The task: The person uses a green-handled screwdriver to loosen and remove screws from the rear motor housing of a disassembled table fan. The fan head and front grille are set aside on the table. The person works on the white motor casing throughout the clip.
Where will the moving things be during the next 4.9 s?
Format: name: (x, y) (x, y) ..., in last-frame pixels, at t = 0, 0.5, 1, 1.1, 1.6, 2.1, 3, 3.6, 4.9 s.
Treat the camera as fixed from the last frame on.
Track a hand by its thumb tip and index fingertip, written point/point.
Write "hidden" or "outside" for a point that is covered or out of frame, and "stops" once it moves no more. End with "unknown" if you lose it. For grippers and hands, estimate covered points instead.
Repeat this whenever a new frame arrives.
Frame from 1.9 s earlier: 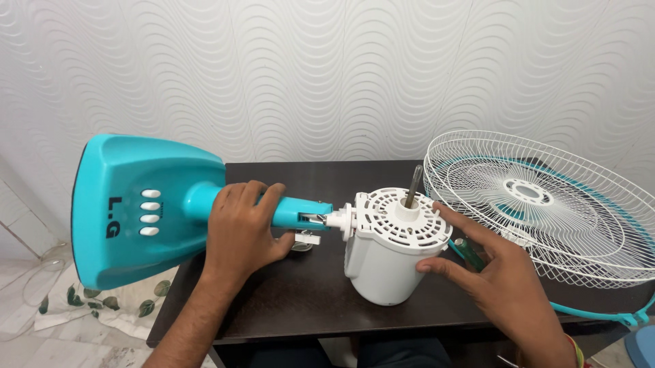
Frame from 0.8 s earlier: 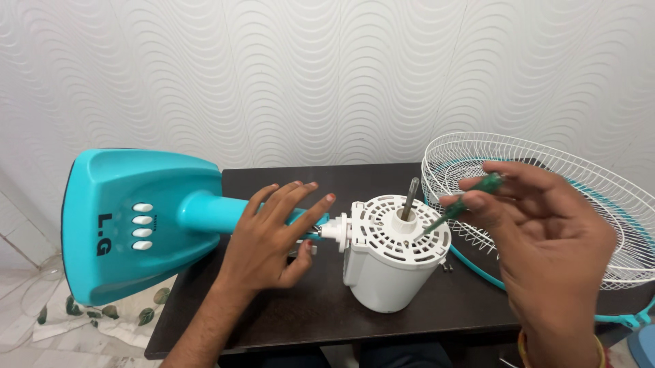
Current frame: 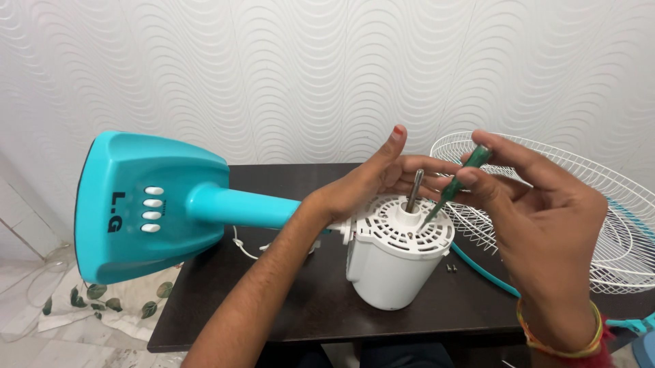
green-handled screwdriver: (453, 187) (435, 193) (435, 193) (434, 193) (432, 192) (433, 193) (434, 195) (434, 191) (426, 193)
left hand: (395, 131)/(452, 169) (421, 165)/(439, 203) (419, 207)/(442, 199) (418, 209)/(441, 201) (419, 210)/(439, 204) (420, 212)/(439, 205) (419, 214)/(438, 206) stops
right hand: (469, 174)/(480, 136) (452, 179)/(458, 143) (449, 182)/(456, 143) (449, 183)/(456, 145) (448, 182)/(450, 145) (450, 180)/(455, 145) (445, 185)/(456, 151) (443, 159)/(454, 146) (436, 162)/(438, 141)

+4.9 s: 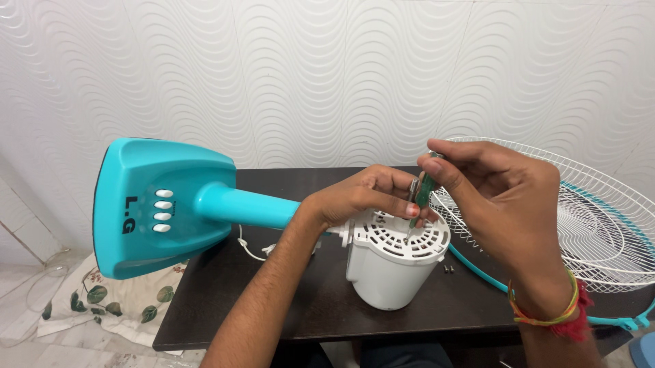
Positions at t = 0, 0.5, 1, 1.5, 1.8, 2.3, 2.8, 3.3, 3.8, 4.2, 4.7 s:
left hand: (412, 217)/(433, 211) (411, 217)/(435, 204) (414, 216)/(432, 209) (415, 217)/(431, 210) (413, 199)/(433, 166) (410, 191)/(432, 177) (414, 193)/(426, 196) (413, 192)/(432, 194) (411, 183)/(436, 191) (411, 192)/(433, 194) (412, 192)/(427, 196)
right hand: (432, 165)/(434, 145) (435, 169)/(424, 145) (422, 172)/(441, 158) (427, 164)/(438, 151) (426, 170)/(437, 144) (422, 174)/(427, 157) (413, 161)/(434, 152) (420, 157)/(437, 155) (425, 160)/(433, 152) (426, 162)/(422, 162) (414, 164)/(432, 165)

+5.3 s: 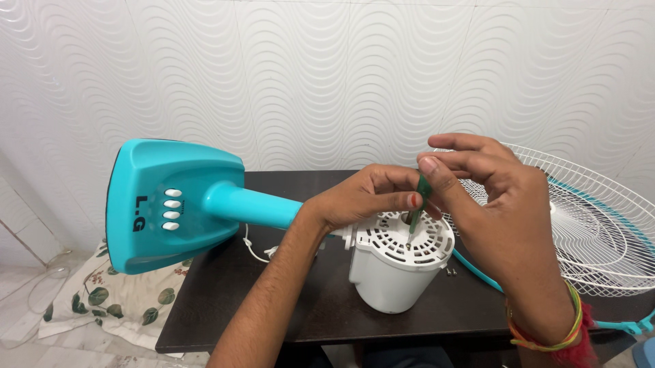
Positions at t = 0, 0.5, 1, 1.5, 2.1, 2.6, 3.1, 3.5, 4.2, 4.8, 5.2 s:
left hand: (416, 200)/(436, 201) (417, 203)/(430, 204) (415, 194)/(438, 195) (416, 195)/(437, 197) (417, 199)/(433, 202) (417, 196)/(436, 200) (413, 186)/(438, 190) (412, 176)/(437, 182) (415, 176)/(431, 176) (433, 169)/(452, 159) (434, 176)/(442, 163)
right hand: (427, 169)/(427, 163) (418, 159)/(442, 152) (424, 165)/(434, 170) (428, 166)/(433, 169) (430, 166)/(420, 164) (425, 162)/(440, 146) (424, 170)/(431, 161) (428, 171)/(430, 158) (405, 205)/(423, 202) (445, 195)/(416, 188) (442, 195)/(429, 179)

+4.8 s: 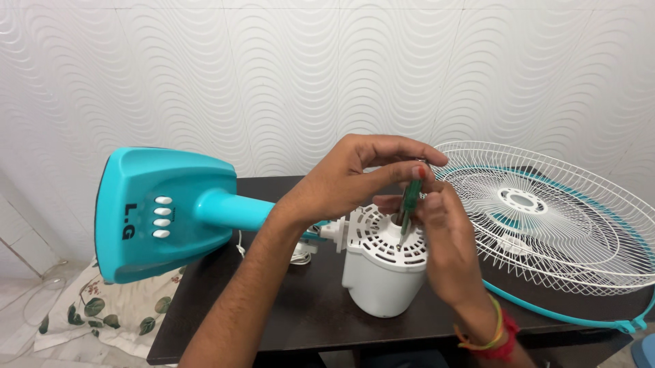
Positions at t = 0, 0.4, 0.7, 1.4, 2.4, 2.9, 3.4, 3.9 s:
left hand: (418, 173)/(438, 162) (420, 179)/(428, 166) (422, 183)/(424, 169) (430, 186)/(402, 172) (415, 181)/(411, 168) (416, 175)/(417, 157) (411, 175)/(420, 165) (421, 189)/(402, 175)
right hand: (432, 198)/(405, 191) (430, 198)/(417, 181) (412, 210)/(398, 198) (401, 219)/(395, 218) (399, 226)/(391, 212) (401, 223)/(396, 214) (404, 223)/(392, 216) (397, 228)/(401, 222)

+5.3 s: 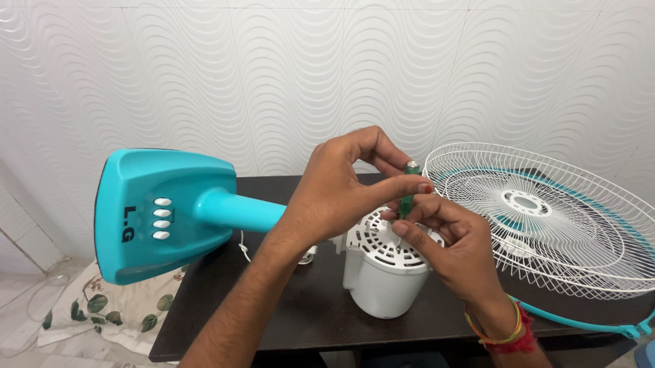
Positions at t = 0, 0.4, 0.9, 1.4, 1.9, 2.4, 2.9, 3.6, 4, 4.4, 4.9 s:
left hand: (423, 193)/(400, 176) (413, 170)/(429, 156) (417, 185)/(408, 166) (420, 180)/(400, 167) (408, 178)/(415, 154) (420, 186)/(413, 161) (412, 179)/(414, 150) (426, 189)/(410, 161) (409, 171)/(417, 147) (412, 176)/(414, 156) (430, 187)/(406, 165)
right hand: (399, 227)/(402, 227) (402, 223)/(400, 224) (404, 228)/(395, 226) (397, 228)/(401, 225) (403, 223)/(395, 221) (398, 233)/(397, 221) (404, 227)/(392, 221) (398, 231)/(398, 219) (403, 225)/(395, 219) (403, 225)/(389, 219) (397, 231)/(397, 219)

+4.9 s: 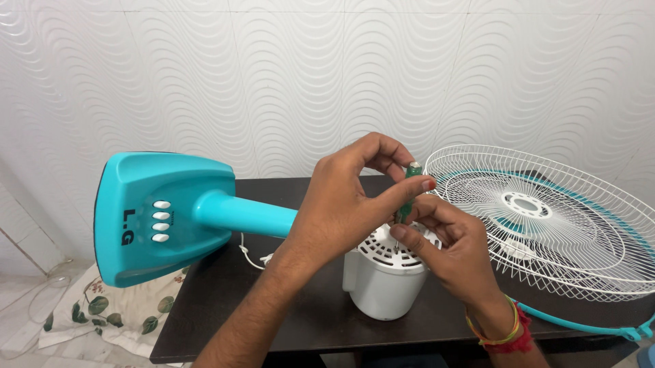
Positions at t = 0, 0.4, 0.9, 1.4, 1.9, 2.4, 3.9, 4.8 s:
left hand: (430, 189)/(406, 167) (410, 168)/(418, 150) (425, 190)/(403, 161) (408, 180)/(413, 156) (424, 191)/(411, 156) (418, 187)/(411, 158) (424, 194)/(412, 163) (424, 192)/(413, 164)

